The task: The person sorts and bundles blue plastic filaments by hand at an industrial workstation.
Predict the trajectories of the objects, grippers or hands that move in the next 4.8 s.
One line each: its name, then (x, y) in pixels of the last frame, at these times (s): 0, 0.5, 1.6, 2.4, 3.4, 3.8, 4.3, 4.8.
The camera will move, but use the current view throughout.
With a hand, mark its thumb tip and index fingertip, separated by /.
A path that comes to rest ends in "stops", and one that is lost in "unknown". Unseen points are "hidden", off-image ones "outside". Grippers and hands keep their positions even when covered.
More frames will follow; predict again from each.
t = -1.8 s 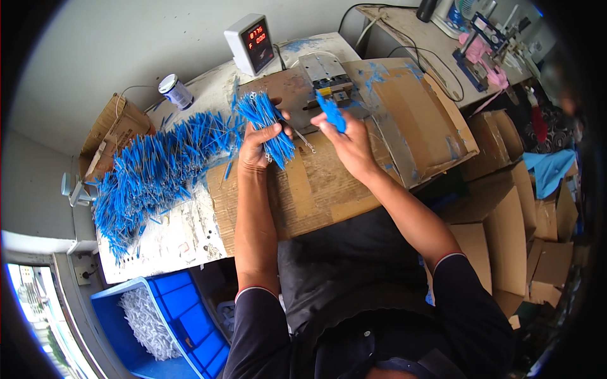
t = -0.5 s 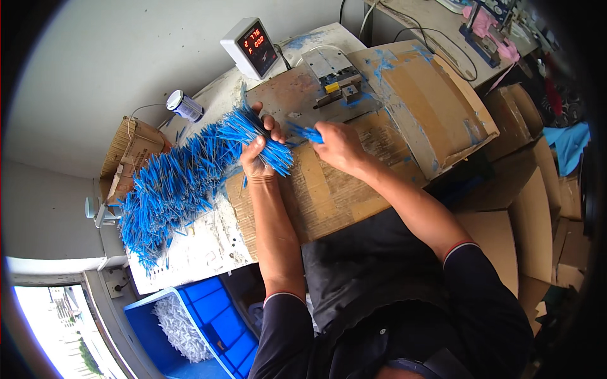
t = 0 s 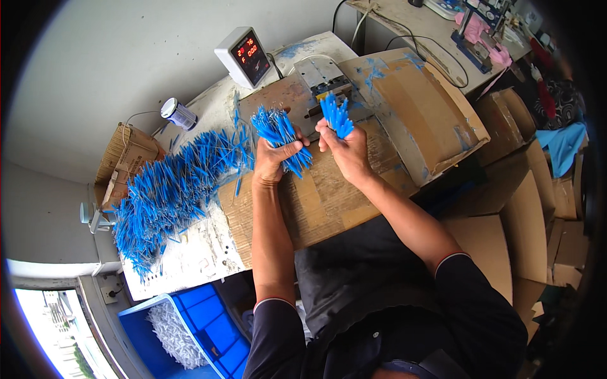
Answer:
bundle of blue filaments with metal wires: (282, 139) (284, 139) (281, 134) (272, 134) (271, 138) (262, 137) (269, 135) (286, 137)
aligned bundle of blue filaments: (338, 119) (313, 115) (321, 102) (306, 124) (320, 128) (351, 122) (363, 98) (324, 111)
left hand: (304, 144)/(289, 114) (307, 144)/(297, 123) (298, 131)/(287, 117) (285, 126)/(277, 113) (283, 132)/(275, 114) (264, 128)/(262, 117) (274, 129)/(270, 115) (304, 138)/(292, 117)
right hand: (321, 130)/(319, 126) (296, 127)/(300, 123) (303, 109)/(302, 106) (297, 135)/(298, 127) (312, 141)/(316, 139) (329, 132)/(329, 124) (342, 91)/(340, 90) (308, 126)/(309, 124)

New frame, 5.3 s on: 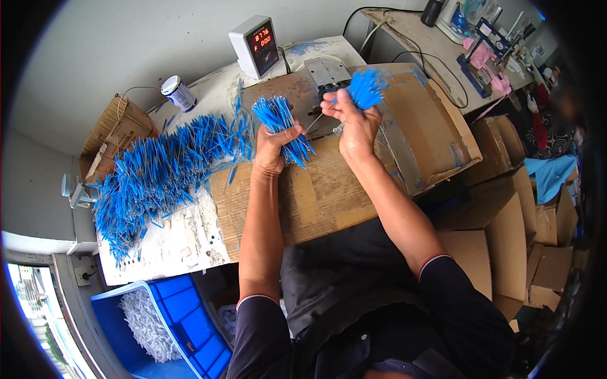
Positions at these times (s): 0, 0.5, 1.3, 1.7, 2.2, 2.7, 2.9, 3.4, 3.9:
bundle of blue filaments with metal wires: (283, 130) (294, 136) (296, 136) (294, 135) (295, 135) (298, 137) stops
aligned bundle of blue filaments: (363, 96) (322, 103) (324, 101) (330, 96) (333, 99) (368, 83) (378, 81) (326, 103) (392, 84)
left hand: (303, 128)/(291, 107) (313, 140)/(311, 121) (316, 142)/(312, 125) (314, 141)/(311, 124) (313, 140)/(309, 124) (315, 143)/(313, 120) (314, 143)/(312, 118) (318, 146)/(316, 131) (319, 144)/(314, 131)
right hand: (339, 92)/(338, 94) (308, 117)/(307, 114) (308, 116)/(306, 108) (310, 112)/(311, 111) (317, 110)/(315, 111) (350, 79)/(345, 84) (356, 80)/(353, 84) (313, 117)/(315, 114) (369, 77)/(367, 77)

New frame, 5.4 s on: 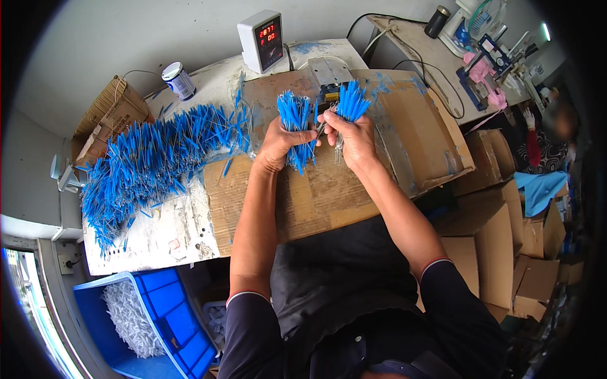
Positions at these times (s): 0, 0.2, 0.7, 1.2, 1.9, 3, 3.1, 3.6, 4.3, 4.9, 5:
bundle of blue filaments with metal wires: (297, 130) (298, 131) (292, 128) (282, 122) (271, 121) (291, 124) (291, 124) (281, 123) stops
aligned bundle of blue filaments: (350, 109) (345, 108) (353, 111) (395, 106) (387, 118) (342, 122) (341, 122) (365, 122) (341, 163) (330, 130) (330, 129)
left hand: (317, 136)/(314, 122) (317, 136)/(317, 123) (312, 129)/(306, 110) (297, 115)/(288, 105) (287, 111)/(282, 110) (312, 125)/(303, 121) (312, 125)/(303, 121) (304, 123)/(295, 117) stops
right hand: (326, 114)/(328, 113) (324, 116)/(324, 114) (330, 116)/(330, 114) (373, 94)/(373, 93) (358, 111)/(358, 106) (330, 139)/(333, 140) (330, 138)/(333, 140) (350, 132)/(348, 138) (347, 159)/(341, 155) (332, 136)/(333, 130) (329, 135)/(332, 132)

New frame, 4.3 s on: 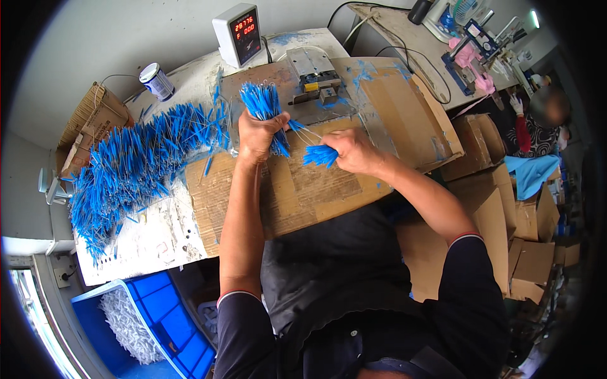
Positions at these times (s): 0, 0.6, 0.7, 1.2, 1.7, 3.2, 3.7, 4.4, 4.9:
aligned bundle of blue filaments: (324, 154) (311, 121) (311, 120) (311, 110) (342, 114) (310, 103) (321, 104) (311, 112) (336, 102)
right hand: (330, 149)/(323, 146) (314, 127)/(314, 121) (310, 126)/(313, 122) (302, 115)/(303, 118) (321, 119)/(317, 118) (294, 116)/(296, 117) (298, 114)/(302, 116) (295, 128)/(297, 120) (320, 115)/(313, 111)

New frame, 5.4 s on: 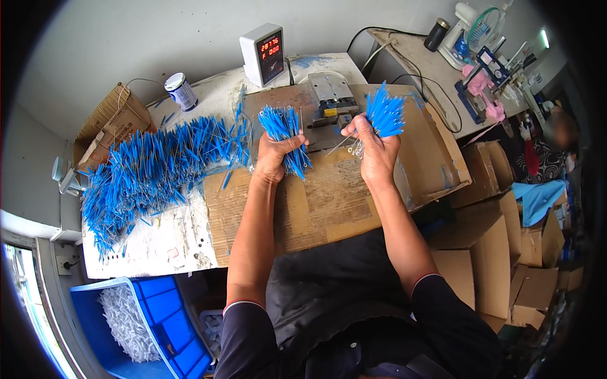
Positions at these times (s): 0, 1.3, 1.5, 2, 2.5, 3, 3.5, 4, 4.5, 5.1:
bundle of blue filaments with metal wires: (285, 139) (296, 143) (294, 143) (295, 144) (299, 143) (293, 143) (299, 143) (294, 142) (284, 136) (288, 138)
aligned bundle of blue filaments: (381, 118) (323, 111) (350, 105) (364, 100) (362, 101) (355, 137) (339, 120) (337, 119) (379, 114) (363, 115)
left hand: (305, 139)/(298, 129) (319, 151)/(313, 137) (316, 148)/(309, 136) (317, 148)/(311, 140) (321, 151)/(314, 141) (315, 146)/(309, 134) (323, 146)/(317, 134) (313, 143)/(309, 133) (303, 133)/(297, 125) (307, 133)/(300, 127)
right hand: (356, 120)/(356, 119) (309, 126)/(313, 128) (329, 112)/(331, 116) (341, 102)/(343, 106) (336, 103)/(337, 107) (340, 142)/(341, 138) (318, 129)/(320, 129) (318, 127)/(318, 128) (356, 106)/(356, 108) (342, 113)/(340, 113)

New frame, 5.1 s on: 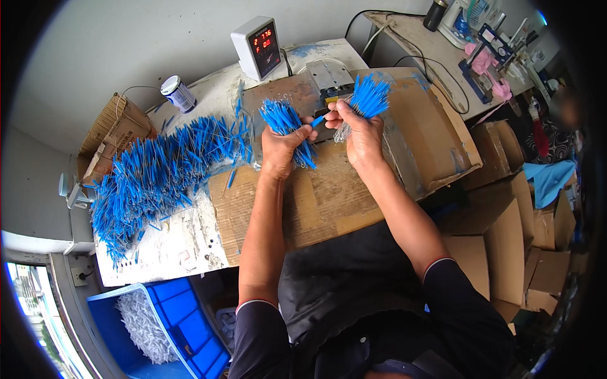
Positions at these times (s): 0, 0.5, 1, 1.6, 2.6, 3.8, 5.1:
bundle of blue filaments with metal wires: (288, 132) (286, 134) (293, 136) (292, 135) (301, 140) (296, 138) (289, 134)
aligned bundle of blue filaments: (364, 102) (343, 128) (341, 111) (340, 109) (327, 105) (344, 107) (356, 110)
left hand: (308, 125)/(300, 120) (305, 131)/(299, 123) (313, 133)/(307, 127) (312, 132)/(307, 124) (323, 148)/(320, 132) (315, 138)/(314, 128) (309, 130)/(301, 124)
right hand: (342, 102)/(340, 102) (336, 125)/(340, 108) (326, 129)/(328, 125) (324, 117)/(325, 118) (311, 116)/(315, 119) (323, 116)/(324, 121) (333, 113)/(335, 112)

